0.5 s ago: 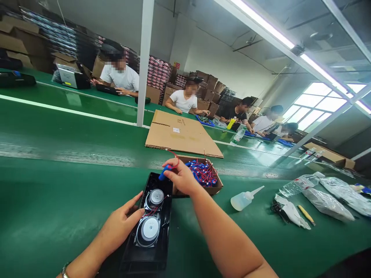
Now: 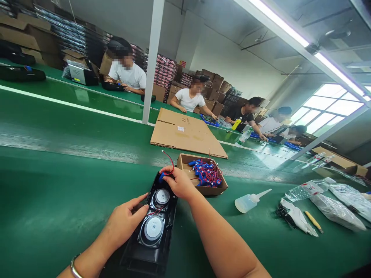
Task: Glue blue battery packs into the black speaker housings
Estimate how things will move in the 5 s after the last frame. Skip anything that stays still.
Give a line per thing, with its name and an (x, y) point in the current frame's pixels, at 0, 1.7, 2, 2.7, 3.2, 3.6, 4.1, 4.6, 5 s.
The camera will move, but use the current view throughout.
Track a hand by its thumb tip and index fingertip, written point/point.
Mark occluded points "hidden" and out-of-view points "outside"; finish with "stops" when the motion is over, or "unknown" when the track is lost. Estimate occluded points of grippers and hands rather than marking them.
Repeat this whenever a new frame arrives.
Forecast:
translucent glue squeeze bottle: (247, 202) (247, 202) (247, 202) (214, 180) (183, 178) (174, 176) (162, 173) (158, 172) (163, 176)
left hand: (147, 203)/(148, 196) (146, 202)/(145, 195) (150, 207)/(148, 203) (151, 217)/(151, 203) (152, 216)/(149, 195) (151, 214)/(149, 195) (151, 213)/(149, 195) (150, 211)/(148, 194) (147, 208)/(147, 195)
right hand: (164, 178)/(159, 173) (211, 188)/(213, 178) (244, 204)/(259, 202) (224, 186)/(232, 167) (176, 185)/(192, 161) (165, 183)/(180, 159) (156, 177)/(165, 157) (156, 178)/(160, 158) (157, 182)/(166, 162)

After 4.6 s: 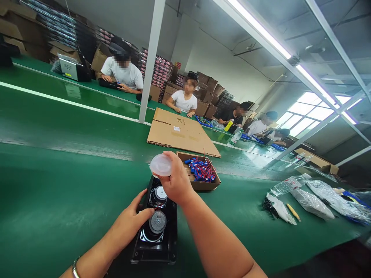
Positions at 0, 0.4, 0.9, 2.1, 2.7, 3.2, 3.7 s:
black speaker housing with two silver drivers: (158, 216) (156, 213) (151, 211) (150, 210) (150, 209) (150, 209) (148, 204)
translucent glue squeeze bottle: (161, 166) (165, 169) (173, 169) (180, 170) (180, 171) (236, 164) (227, 197)
right hand: (159, 171)/(163, 153) (160, 175)/(169, 157) (167, 173)/(179, 158) (178, 171)/(189, 161) (177, 173)/(187, 161) (226, 166)/(235, 150) (206, 199)/(207, 198)

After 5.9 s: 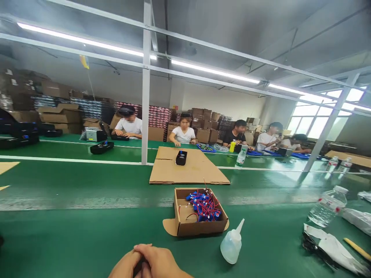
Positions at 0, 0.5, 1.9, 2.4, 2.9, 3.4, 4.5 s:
left hand: (142, 268)/(153, 251) outside/(147, 265) outside/(155, 258) outside/(151, 263) outside/(150, 265) stops
right hand: (144, 271)/(133, 248) (143, 276)/(132, 257) (144, 277)/(133, 256) stops

